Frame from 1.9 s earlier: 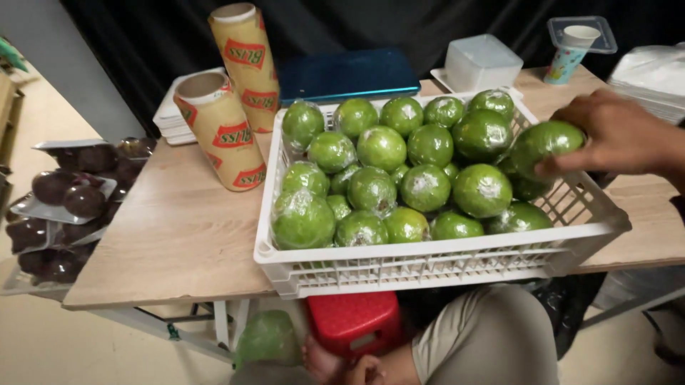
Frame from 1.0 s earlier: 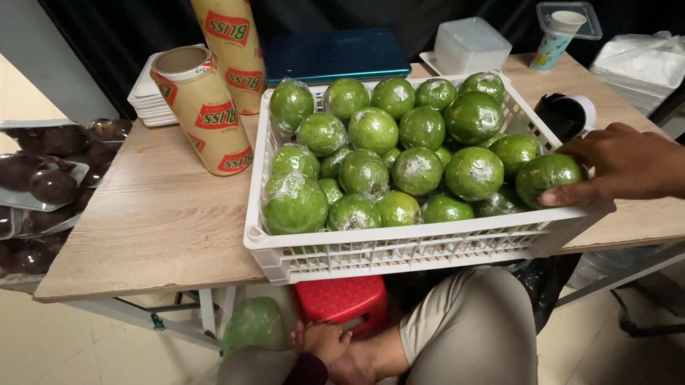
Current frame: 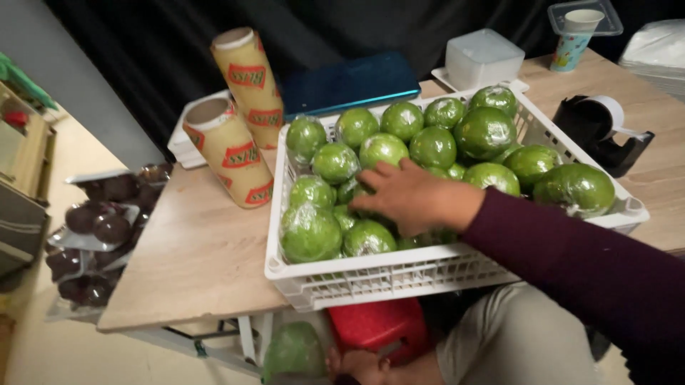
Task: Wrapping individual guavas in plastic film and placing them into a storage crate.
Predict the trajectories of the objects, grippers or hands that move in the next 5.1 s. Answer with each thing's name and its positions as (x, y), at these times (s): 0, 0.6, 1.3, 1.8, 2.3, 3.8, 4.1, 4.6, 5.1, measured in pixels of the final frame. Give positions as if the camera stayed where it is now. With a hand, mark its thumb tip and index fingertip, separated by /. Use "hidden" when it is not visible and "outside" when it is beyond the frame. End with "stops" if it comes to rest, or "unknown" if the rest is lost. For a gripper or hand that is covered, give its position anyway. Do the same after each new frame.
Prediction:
light green guava in loose film: (311, 233) (311, 233) (309, 224) (353, 115) (362, 90) (381, 127) (364, 117) (358, 116) (357, 116)
left hand: (388, 359)/(367, 352) (385, 360)/(378, 369) (380, 351)/(324, 342) (330, 249)/(334, 258) (335, 87)/(382, 94) (394, 159)/(372, 96) (382, 150)/(352, 88) (374, 149)/(347, 89) (377, 150)/(346, 88)
right hand: (401, 210)/(349, 199) (396, 217)/(345, 204) (312, 254)/(292, 201) (340, 143)/(374, 86) (355, 119)/(404, 77) (425, 73)/(426, 68) (399, 91)/(401, 89) (427, 76)/(428, 77) (402, 94)/(405, 102)

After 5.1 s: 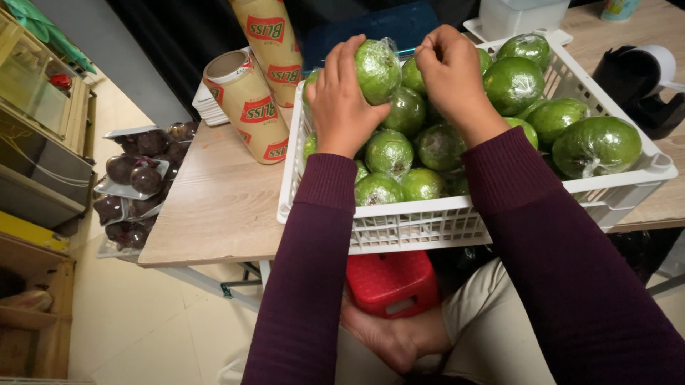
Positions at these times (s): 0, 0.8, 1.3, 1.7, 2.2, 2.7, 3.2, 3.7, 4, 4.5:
light green guava in loose film: (372, 72) (384, 78) (372, 82) (381, 79) (396, 90) (383, 78) stops
left hand: (392, 108)/(362, 40) (394, 114)/(373, 44) (387, 116)/(359, 50) (397, 100)/(363, 51) (400, 94)/(392, 62) (401, 107)/(370, 55) (403, 112)/(369, 57) (399, 106)/(359, 55) (402, 103)/(362, 47) (395, 113)/(367, 47)
right hand: (421, 47)/(424, 56) (422, 45)/(429, 53) (425, 78)/(404, 76) (415, 64)/(411, 68) (443, 50)/(441, 48) (415, 67)/(405, 54) (416, 43)/(419, 44) (411, 65)/(409, 66) (428, 44)/(431, 41) (416, 51)/(417, 42)

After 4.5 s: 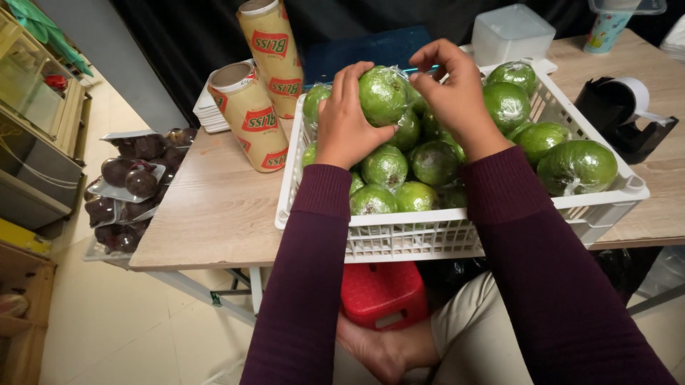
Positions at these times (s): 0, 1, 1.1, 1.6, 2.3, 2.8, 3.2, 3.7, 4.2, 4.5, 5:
left hand: (394, 129)/(369, 66) (393, 137)/(387, 74) (394, 136)/(386, 73) (390, 131)/(385, 67) (379, 124)/(369, 60) (387, 119)/(360, 57) (396, 125)/(370, 65) (383, 125)/(368, 61) (381, 130)/(382, 66) (376, 125)/(372, 62) (377, 127)/(371, 63)
right hand: (415, 73)/(416, 65) (407, 74)/(415, 86) (411, 68)/(420, 82) (430, 55)/(434, 65) (393, 80)/(403, 85) (405, 68)/(410, 74) (422, 62)/(424, 70) (423, 63)/(420, 60) (418, 72)/(418, 73) (442, 53)/(440, 53) (409, 77)/(425, 57)

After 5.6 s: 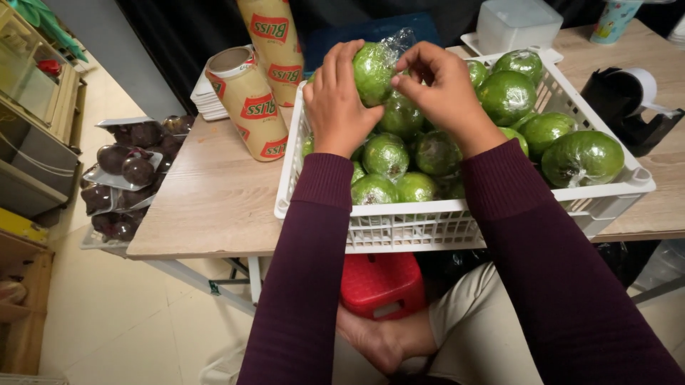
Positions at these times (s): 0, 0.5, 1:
right hand: (395, 80)/(402, 72) (409, 63)/(408, 56) (414, 60)/(415, 66)

